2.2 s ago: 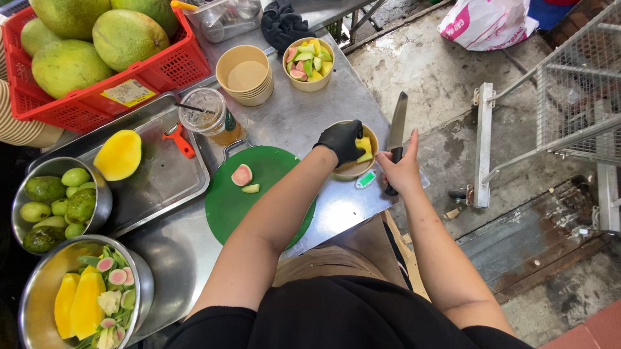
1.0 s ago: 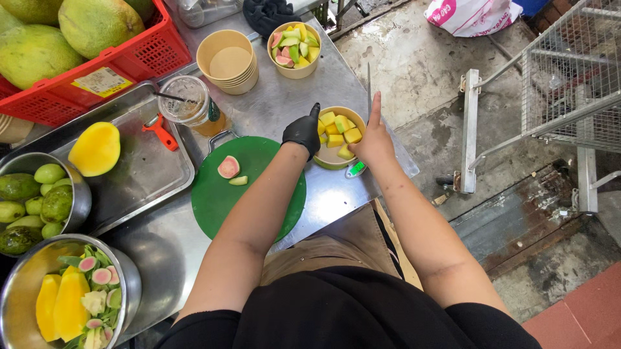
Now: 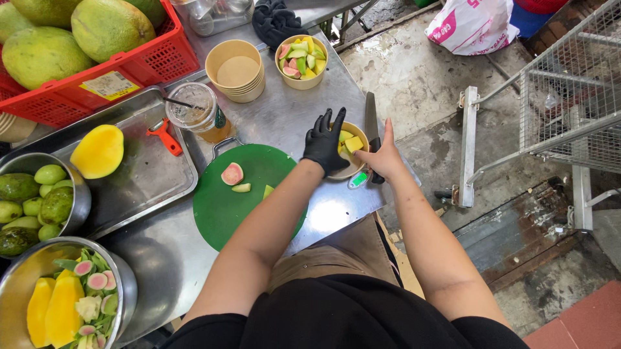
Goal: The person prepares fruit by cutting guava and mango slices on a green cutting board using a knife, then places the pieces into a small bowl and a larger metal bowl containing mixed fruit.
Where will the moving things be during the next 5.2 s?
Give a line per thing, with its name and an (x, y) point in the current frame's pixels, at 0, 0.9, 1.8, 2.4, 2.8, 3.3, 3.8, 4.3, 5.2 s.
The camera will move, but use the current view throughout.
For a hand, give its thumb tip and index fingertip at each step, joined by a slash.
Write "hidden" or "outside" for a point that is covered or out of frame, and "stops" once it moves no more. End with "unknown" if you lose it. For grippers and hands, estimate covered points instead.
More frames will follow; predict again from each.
kitchen knife with black handle: (374, 137) (377, 136) (376, 137) (375, 135) (375, 138) (406, 143) (436, 178) (438, 184) (422, 198)
small pale green fruit wedge: (242, 188) (242, 188) (242, 188) (242, 188) (242, 188) (242, 188) (242, 188) (249, 189) (262, 192)
green-yellow mango chunk: (268, 191) (268, 191) hidden hidden hidden (277, 187) (303, 165) hidden hidden
left hand: (344, 160)/(340, 109) (344, 155)/(335, 144) (345, 127)/(345, 113) (317, 163)/(320, 153) (319, 149)/(321, 143) (280, 190)/(283, 173) (312, 169)/(308, 159) (279, 168)/(270, 162) (269, 191)/(265, 176)
right hand: (356, 156)/(392, 119) (359, 152)/(401, 121) (355, 150)/(398, 119) (355, 153)/(398, 120) (354, 157)/(398, 123) (386, 161)/(431, 132) (414, 196)/(461, 168) (416, 204)/(463, 174) (404, 219)/(446, 185)

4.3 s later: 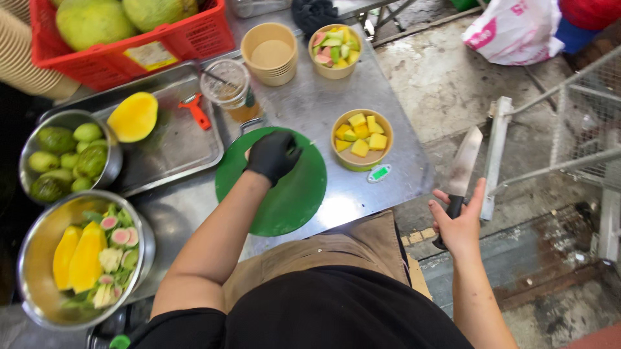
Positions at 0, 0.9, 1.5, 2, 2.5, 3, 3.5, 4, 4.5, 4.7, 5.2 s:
kitchen knife with black handle: (458, 187) (440, 200) (379, 204) (446, 226) (426, 232) (327, 219) (298, 216) (262, 220) (262, 210) (268, 212) (302, 221)
large peeled mango half: (134, 116) (134, 116) (134, 116) (146, 111) (148, 126) (220, 172) (247, 206) (241, 203) (236, 201) (236, 205) (215, 184)
left hand: (301, 153)/(293, 146) (289, 175)/(287, 160) (202, 164)/(190, 148) (161, 140)/(147, 115) (164, 144)/(148, 121) (241, 190)/(228, 140) (260, 209)/(235, 191) (254, 208)/(235, 198) (256, 208)/(238, 198) (254, 207)/(239, 197) (225, 187)/(232, 179)
right hand: (433, 204)/(485, 181) (419, 218)/(466, 189) (375, 230)/(405, 192) (428, 249)/(466, 225) (409, 266)/(449, 237) (340, 245)/(343, 216) (318, 235)/(316, 222) (287, 236)/(296, 226) (279, 222)/(289, 220) (288, 226)/(297, 223) (323, 242)/(329, 234)

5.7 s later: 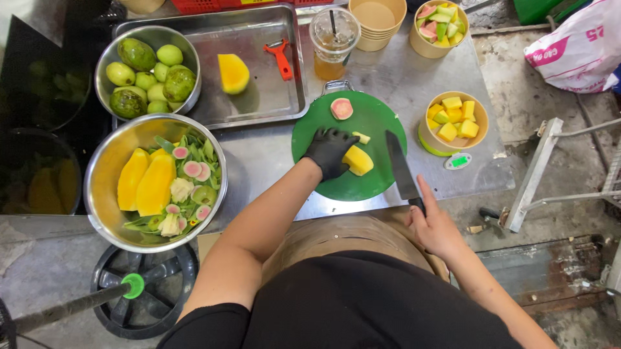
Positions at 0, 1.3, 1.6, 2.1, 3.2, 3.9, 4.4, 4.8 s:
kitchen knife with black handle: (406, 180) (363, 175) (381, 175) (387, 157) (383, 150) stops
tapered yellow mango slice: (355, 159) (341, 167) (327, 164) (307, 157) stops
pair of yellow mango chunks: hidden (361, 160) (361, 160) (361, 160) (462, 132) hidden hidden hidden
left hand: (348, 166)/(358, 141) (334, 180)/(333, 162) (341, 181)/(337, 153) (358, 166)/(365, 153) (460, 141)/(465, 128) (438, 113)/(442, 102) (434, 143)/(434, 133) (438, 118)/(439, 97)
right hand: (413, 211)/(417, 182) (382, 205)/(374, 174) (395, 207)/(395, 173) (392, 191)/(391, 167) (472, 159)/(488, 134) (472, 131)/(475, 122) stops

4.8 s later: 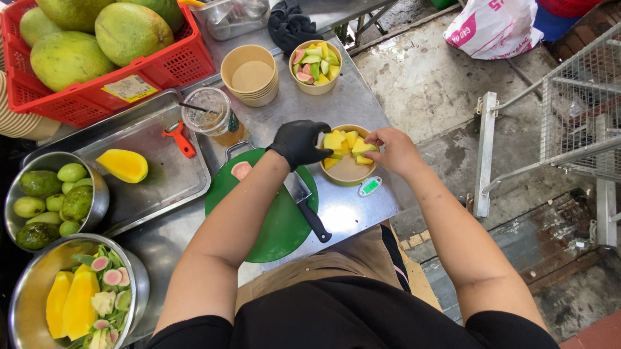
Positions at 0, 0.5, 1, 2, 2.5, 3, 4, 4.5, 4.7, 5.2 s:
kitchen knife with black handle: (300, 196) (300, 196) (300, 196) (300, 196) (300, 196) (300, 196) (300, 196) (300, 196) (303, 200) (280, 234)
tapered yellow mango slice: (230, 228) (230, 228) (230, 228) (230, 228) (230, 228) (230, 228) (230, 236) (230, 241) (245, 235) (243, 234)
bunch of yellow mango cubes: (348, 145) (348, 143) (355, 146) (339, 151) (338, 146) (329, 150) (352, 151) stops
left hand: (330, 157)/(327, 136) (338, 155)/(331, 135) (333, 157)/(337, 153) (324, 165)/(326, 160) (330, 171)/(319, 133) (329, 170)/(312, 137) (285, 173)/(272, 140) (243, 255)/(218, 228) (246, 249)/(234, 223) (250, 243)/(237, 225)
right hand: (366, 157)/(369, 144) (354, 154)/(356, 135) (361, 146)/(362, 135) (348, 166)/(345, 155) (342, 169)/(343, 156) (334, 161)/(326, 151) (386, 164)/(388, 154) (332, 241)/(332, 226) (300, 245)/(295, 216) (286, 271)/(271, 242)

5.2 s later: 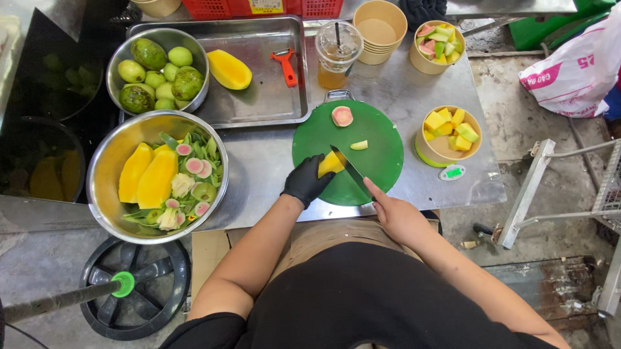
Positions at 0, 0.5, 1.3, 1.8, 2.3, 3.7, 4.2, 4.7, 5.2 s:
kitchen knife with black handle: (357, 178) (348, 169) (384, 175) (400, 181) (462, 203) (461, 202) (413, 196) (405, 192) (392, 194)
tapered yellow mango slice: (330, 164) (327, 160) (281, 104) stops
small green guava with pink flesh: (131, 71) (131, 71) (131, 71) (131, 71) (131, 71) (131, 71) (122, 71) (156, 74) (196, 77)
small yellow mango piece: hidden (339, 159) (339, 159) (351, 165) (440, 121) hidden hidden hidden hidden
left hand: (333, 174)/(322, 155) (327, 173)/(316, 156) (281, 115)/(271, 104) (346, 170)/(359, 161) (445, 130)/(456, 110) (292, 77)/(279, 60) (124, 83)/(113, 65) (155, 74)/(135, 56) (202, 93)/(194, 70)
right hand: (375, 205)/(369, 175) (361, 197)/(350, 173) (389, 199)/(387, 176) (407, 211)/(413, 183) (456, 230)/(478, 212) (451, 233)/(476, 212) (396, 212)/(414, 183) (391, 222)/(409, 191) (392, 219)/(396, 198)

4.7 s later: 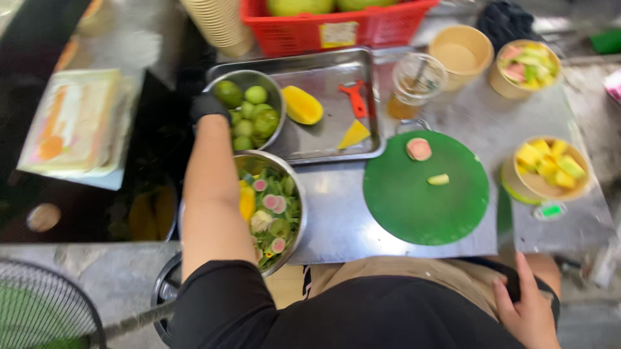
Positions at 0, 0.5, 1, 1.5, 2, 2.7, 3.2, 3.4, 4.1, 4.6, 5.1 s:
kitchen knife with black handle: (506, 247) (496, 249) (473, 241) (456, 233) (442, 231) (458, 237) (448, 235) (480, 235) (350, 248) (321, 224) (420, 209)
small green guava with pink flesh: (256, 116) (296, 122) (415, 210) (407, 207) (406, 209) (407, 210) (403, 205) (405, 207) (402, 220) stops
round green guava end slice: hidden hidden hidden hidden hidden hidden (435, 222) (451, 222) hidden hidden (251, 245)
left hand: (247, 112)/(231, 95) (302, 139)/(295, 116) (421, 223)/(424, 192) (418, 221)/(405, 196) (420, 221)/(405, 198) (418, 223)/(404, 200) (415, 218)/(403, 195) (414, 228)/(412, 187) (324, 251)/(296, 214) (281, 250)/(256, 220) (345, 225)/(341, 210)
right hand: (497, 284)/(522, 253) (501, 283)/(505, 259) (491, 271)/(484, 231) (479, 265)/(465, 228) (463, 262)/(445, 224) (482, 265)/(466, 226) (470, 268)/(456, 234) (497, 275)/(473, 243) (372, 270)/(356, 249) (345, 246)/(329, 225) (430, 227)/(421, 205)

